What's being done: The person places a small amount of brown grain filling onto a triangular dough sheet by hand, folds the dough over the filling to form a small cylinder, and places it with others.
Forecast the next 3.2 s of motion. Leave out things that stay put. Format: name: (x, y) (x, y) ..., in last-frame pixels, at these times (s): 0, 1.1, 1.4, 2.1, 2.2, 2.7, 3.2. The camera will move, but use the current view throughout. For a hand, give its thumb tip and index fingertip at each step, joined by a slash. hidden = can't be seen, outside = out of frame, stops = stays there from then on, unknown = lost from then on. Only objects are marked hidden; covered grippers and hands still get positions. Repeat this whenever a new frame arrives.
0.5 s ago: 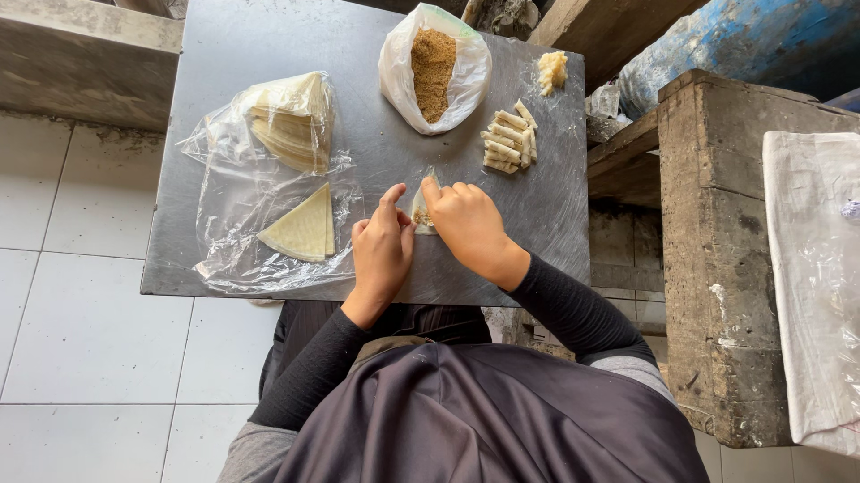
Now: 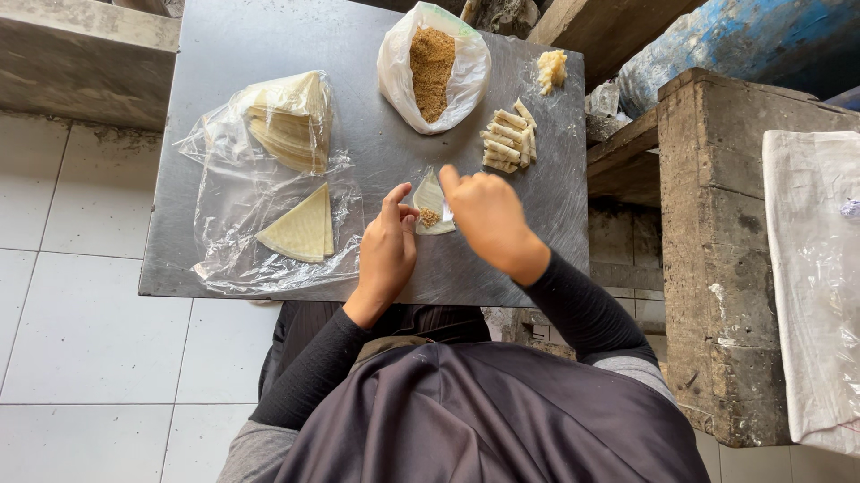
small white scoop: (447, 212) (432, 94) stops
left hand: (410, 218)/(403, 185) (426, 219)/(419, 186) (427, 221)/(421, 189) (425, 232)/(429, 198) (425, 225)/(431, 199) (427, 232)/(426, 191) (425, 195)/(427, 165)
right hand: (461, 196)/(455, 179) (462, 215)/(458, 195) (457, 216)/(453, 193) (437, 222)/(440, 189) (437, 229)/(439, 188) (435, 217)/(439, 179) (435, 203)/(434, 160)

